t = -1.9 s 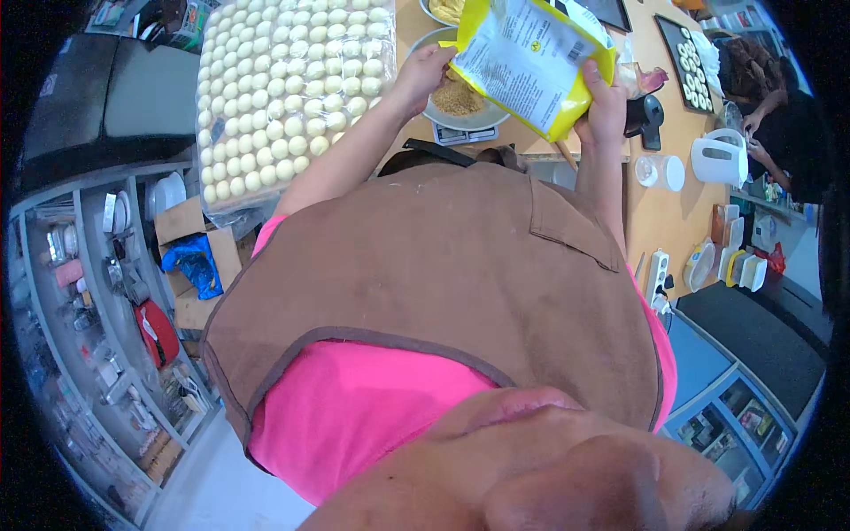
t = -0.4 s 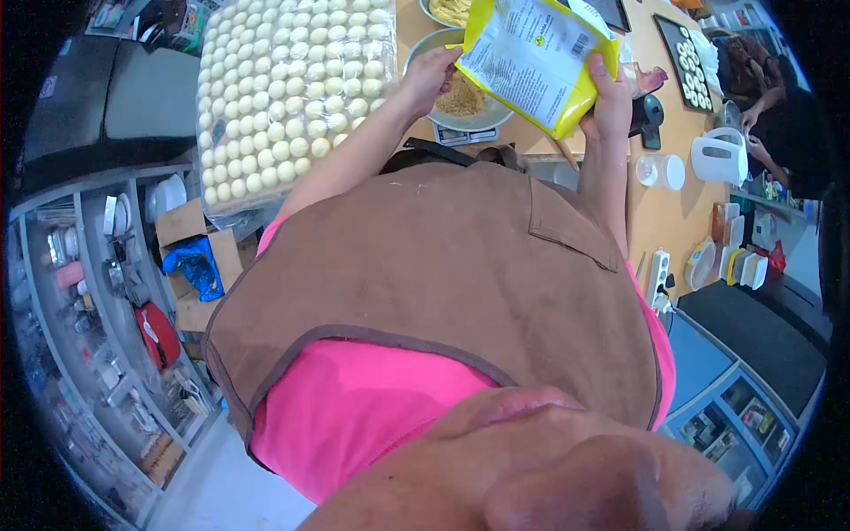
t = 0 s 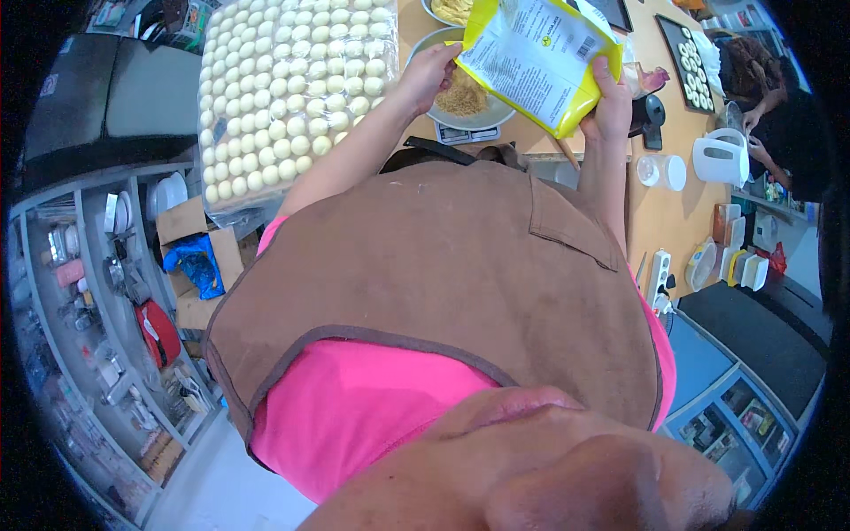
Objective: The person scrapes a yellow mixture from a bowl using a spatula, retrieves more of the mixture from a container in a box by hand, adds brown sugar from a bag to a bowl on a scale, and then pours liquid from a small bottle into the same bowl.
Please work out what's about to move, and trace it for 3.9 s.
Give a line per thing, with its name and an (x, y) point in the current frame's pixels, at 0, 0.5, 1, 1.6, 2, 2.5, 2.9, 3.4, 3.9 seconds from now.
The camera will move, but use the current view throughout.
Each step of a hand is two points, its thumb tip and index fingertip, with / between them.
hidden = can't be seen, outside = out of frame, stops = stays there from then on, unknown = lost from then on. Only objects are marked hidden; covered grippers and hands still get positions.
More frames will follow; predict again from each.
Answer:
yellow and white brown sugar bag: (537, 57) (561, 73) (562, 70) (563, 78) (586, 95) (659, 151) (673, 175) (650, 131) (628, 114)
left hand: (459, 42)/(457, 56) (416, 17)/(425, 39) (406, 26)/(413, 45) outside (608, 19)/(581, 2) (670, 152)/(663, 110) (683, 206)/(702, 166) (522, 49)/(510, 19) (485, 61)/(472, 36)
right hand: (601, 54)/(590, 44) (604, 105)/(583, 83) (569, 96)/(559, 86) (533, 93)/(507, 79) (534, 105)/(495, 97) (584, 163)/(609, 130) (608, 182)/(618, 165) (611, 152)/(632, 151) (595, 138)/(623, 134)

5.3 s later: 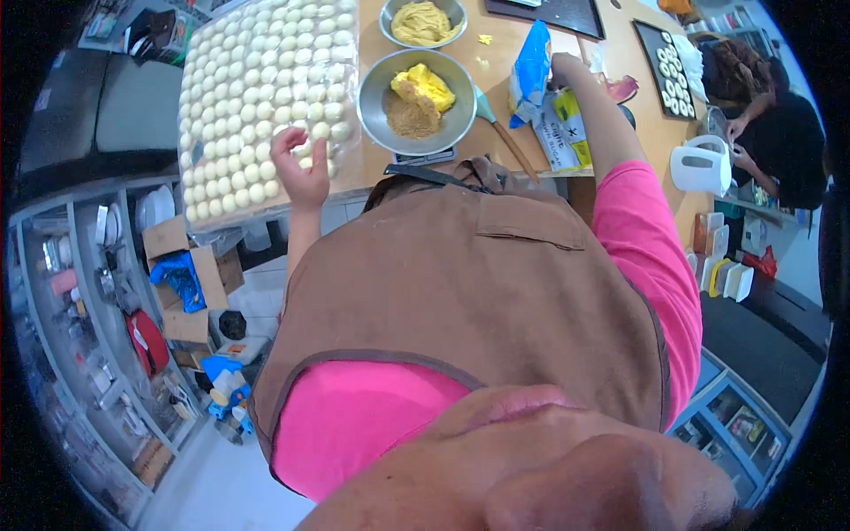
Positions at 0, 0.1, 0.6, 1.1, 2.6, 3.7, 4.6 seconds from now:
small dark glass bottle: hidden hidden (434, 98) (401, 142) (374, 127) (368, 128) (364, 122)
small red bottle cap: hidden hidden (466, 88) (412, 135) (408, 128) (402, 132) (397, 125)
left hand: (322, 136)/(294, 126) (325, 132)/(298, 120) (436, 123)/(414, 78) (426, 161)/(421, 133) (387, 138)/(372, 116) (363, 131)/(357, 115) (355, 127)/(354, 106)
right hand: (559, 82)/(559, 72) (563, 75)/(564, 63) (474, 93)/(473, 78) (418, 138)/(411, 117) (407, 137)/(408, 115) (401, 140)/(402, 120) (398, 136)/(399, 114)

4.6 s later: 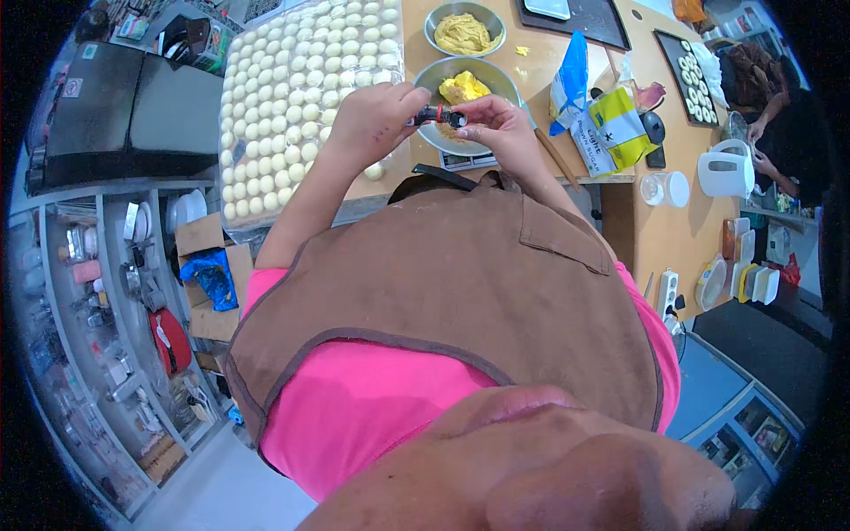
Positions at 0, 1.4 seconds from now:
small dark glass bottle: (425, 115) (355, 121)
small red bottle cap: (457, 119) (467, 65)
left hand: (417, 118)/(418, 98) (380, 120)/(359, 110)
right hand: (458, 129)/(458, 109) (482, 69)/(469, 58)

